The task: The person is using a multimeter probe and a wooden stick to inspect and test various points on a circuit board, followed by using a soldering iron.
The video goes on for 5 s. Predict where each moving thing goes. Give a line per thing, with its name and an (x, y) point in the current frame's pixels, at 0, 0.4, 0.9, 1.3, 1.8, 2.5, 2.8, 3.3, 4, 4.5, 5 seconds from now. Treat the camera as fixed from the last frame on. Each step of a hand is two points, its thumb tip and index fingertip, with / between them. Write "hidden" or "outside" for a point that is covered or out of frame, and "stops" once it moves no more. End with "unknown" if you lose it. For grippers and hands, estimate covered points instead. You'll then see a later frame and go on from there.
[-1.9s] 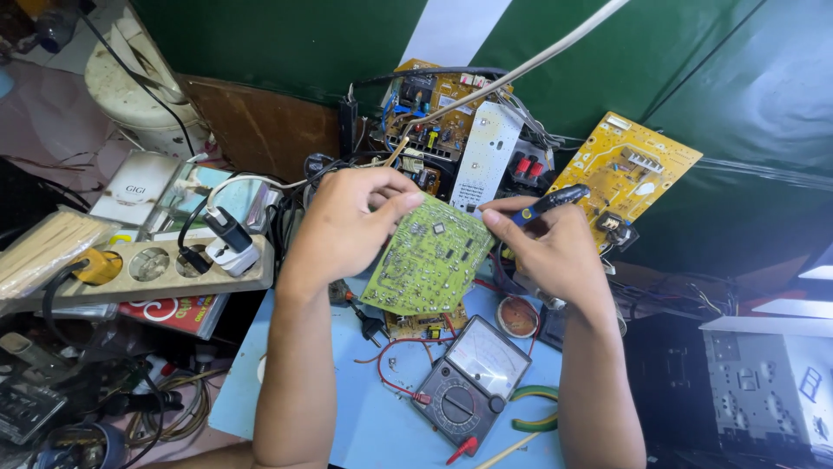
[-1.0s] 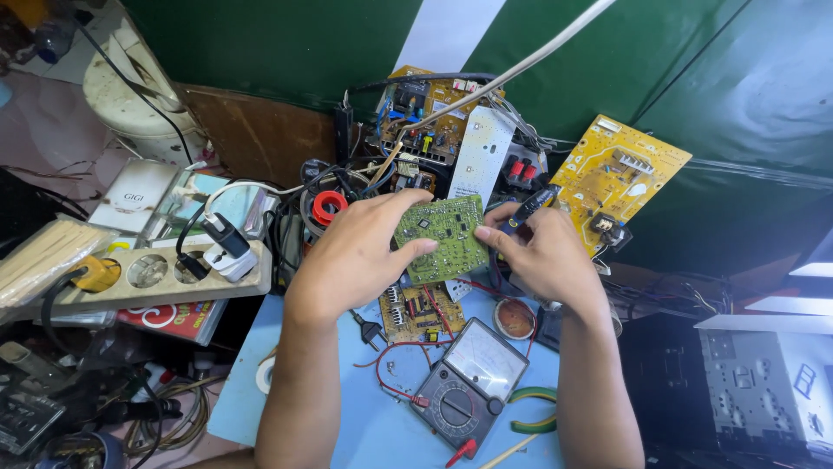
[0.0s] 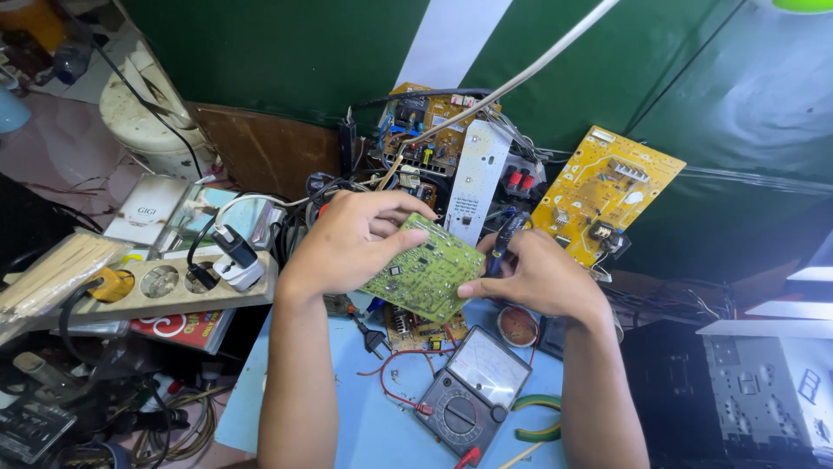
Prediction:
green circuit board: (424, 268) (435, 280) (438, 301) (439, 301) (435, 293) stops
blue soldering iron with black tape: (500, 250) (506, 248) (487, 258) (518, 232) (564, 221) (539, 231) (545, 230) (532, 233) (525, 214) (522, 212) (524, 201)
left hand: (418, 233)/(430, 217) (410, 249)/(428, 225) (439, 283)/(443, 264) (416, 272)/(421, 265) (399, 273)/(401, 268) (408, 268)/(412, 269) (405, 270)/(411, 268) (404, 263)/(412, 263) (406, 263)/(414, 261) stops
right hand: (465, 293)/(481, 268) (469, 281)/(486, 273) (456, 288)/(465, 280) (480, 242)/(477, 238) (528, 204)/(524, 204) (512, 232)/(511, 218) (514, 229)/(516, 219) (503, 233)/(506, 239) (502, 224)/(509, 221) (500, 223)/(505, 221) (502, 206)/(521, 210)

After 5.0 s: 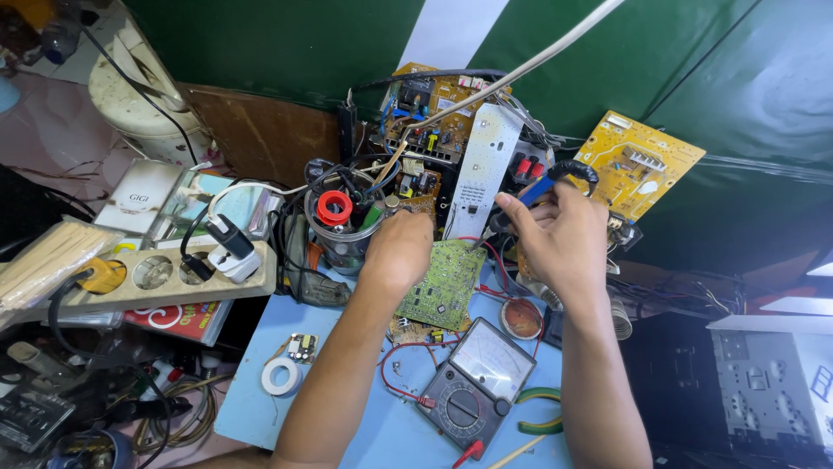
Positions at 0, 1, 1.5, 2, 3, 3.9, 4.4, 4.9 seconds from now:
blue soldering iron with black tape: (536, 190) (533, 196) (534, 199) (535, 210) (539, 207) (523, 217) stops
left hand: (413, 252)/(423, 256) (413, 260)/(422, 258) (414, 258)/(424, 259) (422, 257)/(427, 259) (422, 265)/(424, 260) (528, 212)/(537, 206) (523, 216)/(529, 213) (524, 215)/(526, 213)
right hand: (513, 196)/(532, 200) (504, 199)/(520, 211) (510, 207)/(515, 213) (514, 217)/(515, 219) (512, 216)/(514, 209) (515, 236)/(535, 249) (512, 242)/(526, 246) (512, 240)/(528, 244)

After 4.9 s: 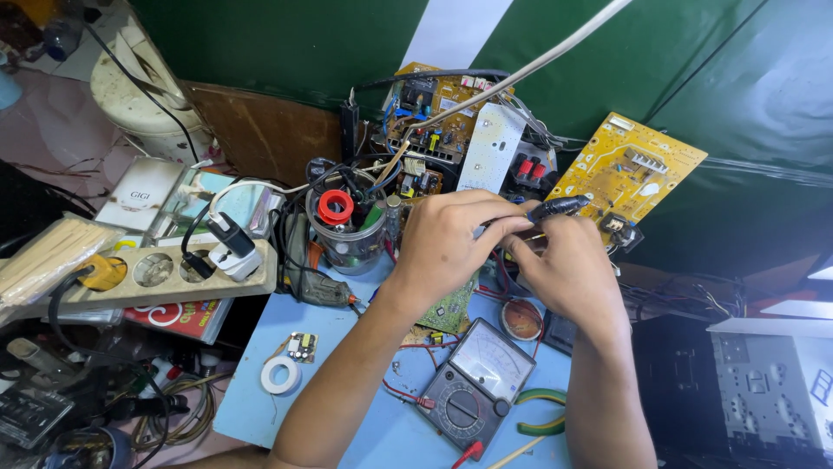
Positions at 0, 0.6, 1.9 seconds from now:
blue soldering iron with black tape: (523, 219) (530, 217) (542, 224)
left hand: (525, 215)/(527, 213) (506, 235)/(495, 223) (405, 268)/(424, 271)
right hand: (512, 240)/(528, 245) (507, 231)/(523, 242) (510, 235)/(513, 237)

